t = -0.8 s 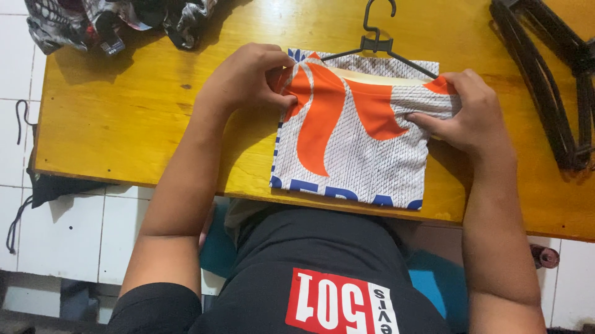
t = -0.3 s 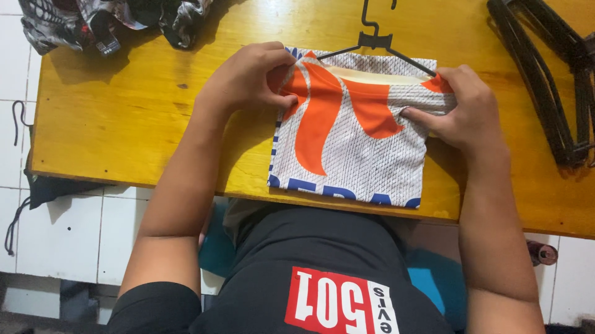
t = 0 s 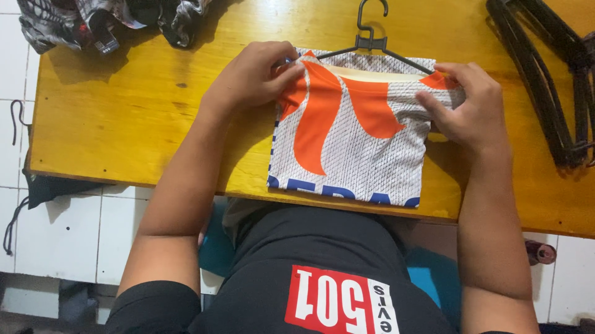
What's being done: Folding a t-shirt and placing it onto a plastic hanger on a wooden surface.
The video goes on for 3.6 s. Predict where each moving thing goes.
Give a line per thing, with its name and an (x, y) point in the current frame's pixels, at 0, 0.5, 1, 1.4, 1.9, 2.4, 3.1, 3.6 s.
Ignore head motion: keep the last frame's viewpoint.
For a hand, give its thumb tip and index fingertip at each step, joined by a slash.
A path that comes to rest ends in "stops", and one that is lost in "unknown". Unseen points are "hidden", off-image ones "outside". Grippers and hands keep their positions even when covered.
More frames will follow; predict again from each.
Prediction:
orange and white folded t-shirt: (351, 128) (349, 132) (354, 120) (356, 121) (358, 121) (358, 122) (358, 99) (364, 34)
black plastic hanger: (371, 45) (372, 41) (372, 41) (372, 41) (372, 41) (372, 41) (376, 15) hidden
left hand: (299, 70)/(293, 64) (291, 68)/(287, 59) (353, 153)/(334, 106) (349, 166)/(335, 104) (345, 160)/(329, 105) (346, 162)/(326, 110) (354, 146)/(345, 90) (359, 78)/(350, 21)
right hand: (414, 94)/(439, 65) (466, 73)/(465, 75) (354, 145)/(382, 102) (352, 153)/(383, 103) (354, 155)/(388, 110) (355, 155)/(388, 110) (358, 129)/(389, 81) (367, 60)/(398, 13)

